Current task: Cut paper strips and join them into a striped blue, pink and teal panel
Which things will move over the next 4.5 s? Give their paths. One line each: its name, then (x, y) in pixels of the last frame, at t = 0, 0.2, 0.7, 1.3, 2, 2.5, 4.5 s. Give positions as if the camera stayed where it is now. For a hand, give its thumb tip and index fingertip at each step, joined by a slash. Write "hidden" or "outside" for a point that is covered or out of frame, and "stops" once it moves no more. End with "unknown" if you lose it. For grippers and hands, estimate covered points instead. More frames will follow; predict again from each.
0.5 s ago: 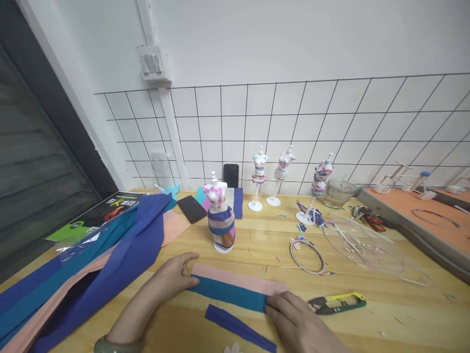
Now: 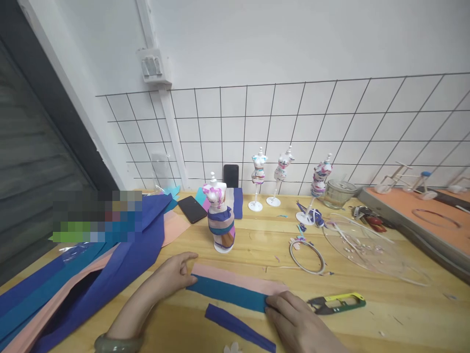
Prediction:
large dark blue paper sheet: (121, 270) (121, 270) (107, 283) (138, 269) (141, 269) (138, 257) (270, 308)
left hand: (194, 278)/(197, 255) (197, 276)/(198, 256) (148, 235)/(139, 223) (144, 235)/(139, 235) (150, 237)/(145, 230) (136, 228)/(118, 222) (252, 318)/(251, 320)
right hand: (278, 322)/(262, 320) (276, 323)/(260, 316) (276, 322)/(262, 319) (276, 322)/(263, 319) (280, 310)/(263, 297) (290, 291)/(276, 279) (306, 313)/(288, 304)

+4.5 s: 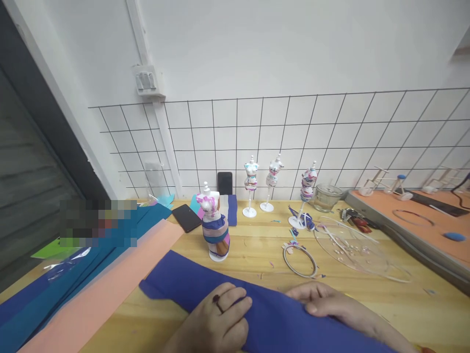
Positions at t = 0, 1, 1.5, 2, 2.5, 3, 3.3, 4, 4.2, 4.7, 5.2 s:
large dark blue paper sheet: (264, 316) (223, 334) (231, 350) outside outside (169, 318) (176, 294) (201, 318) (212, 318) (211, 312) (217, 307)
left hand: (247, 326)/(246, 330) (217, 308)/(203, 299) unknown

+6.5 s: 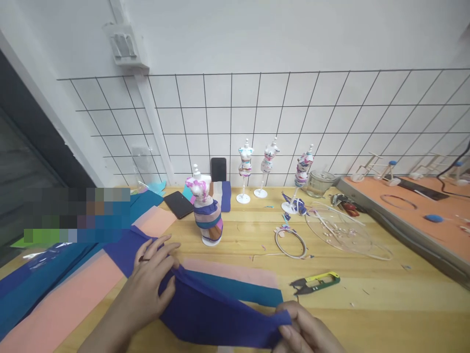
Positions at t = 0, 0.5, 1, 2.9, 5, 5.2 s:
large dark blue paper sheet: (195, 302) (190, 294) (196, 271) (196, 293) hidden (164, 277)
left hand: (169, 276)/(178, 273) (165, 279)/(193, 257) (140, 267)/(161, 252) (195, 272)/(211, 255) unknown

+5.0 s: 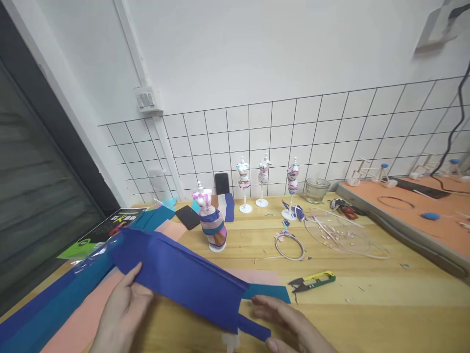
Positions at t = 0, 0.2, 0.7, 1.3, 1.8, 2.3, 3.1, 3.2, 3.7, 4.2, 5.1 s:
large dark blue paper sheet: hidden (178, 279) (177, 276) (192, 272) (208, 294) (212, 294) (201, 278) stops
yellow and green thread snips: (312, 281) (312, 281) (312, 281) (312, 281) (312, 281) (312, 281) (303, 283) (299, 280) (309, 283) (301, 293) (299, 278)
right hand: (268, 342)/(254, 300) (268, 336)/(255, 298) (259, 335)/(252, 276) (257, 283)/(246, 275) (270, 285)/(265, 286) (271, 279)/(273, 291) (315, 284)/(298, 278) (315, 285)/(299, 278) (314, 279)/(303, 280) (303, 287)/(299, 300) (299, 275)/(296, 280)

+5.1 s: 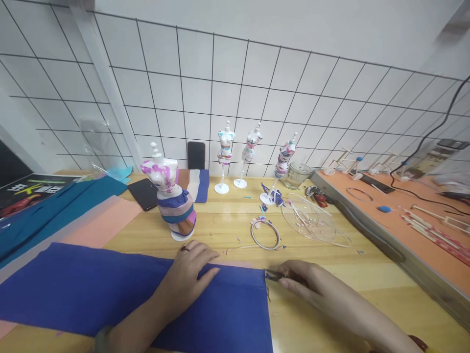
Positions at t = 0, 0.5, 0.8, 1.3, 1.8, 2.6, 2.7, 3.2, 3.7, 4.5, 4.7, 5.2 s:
yellow and green thread snips: (276, 277) (252, 294) (251, 289) (249, 293) (262, 283) (274, 274) (273, 275) (275, 275) (280, 271) (282, 271) (286, 281) (281, 293)
left hand: (216, 267)/(220, 261) (237, 301)/(241, 287) (228, 295)/(226, 283) (226, 285)/(233, 293) (196, 245)/(196, 259) (192, 246)/(197, 243) (193, 247)/(198, 242) (199, 251)/(205, 252) (217, 269)/(219, 275) stops
right hand: (281, 279)/(274, 280) (260, 306)/(251, 285) (260, 302)/(250, 280) (258, 307)/(248, 282) (259, 289)/(251, 268) (258, 276)/(261, 289) (258, 276)/(264, 290) (259, 276)/(270, 291) (262, 272)/(270, 289) (274, 274)/(271, 283) (288, 275)/(285, 292) (286, 290)/(285, 309)

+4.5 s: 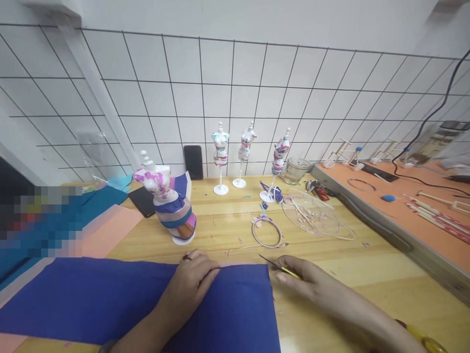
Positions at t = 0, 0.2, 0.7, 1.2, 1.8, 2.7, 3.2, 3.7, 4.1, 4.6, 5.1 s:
yellow and green thread snips: (283, 269) (288, 279) (283, 291) (276, 289) (273, 291) (271, 291) (269, 288) (269, 291) (267, 289) (262, 289) (258, 290)
right hand: (275, 272)/(273, 282) (290, 272)/(288, 290) (288, 288)/(289, 307) (281, 288)/(282, 306) (277, 289)/(277, 308) (274, 289)/(273, 308) (273, 288)/(274, 308) (272, 288)/(285, 314) (272, 288)/(281, 312) unknown

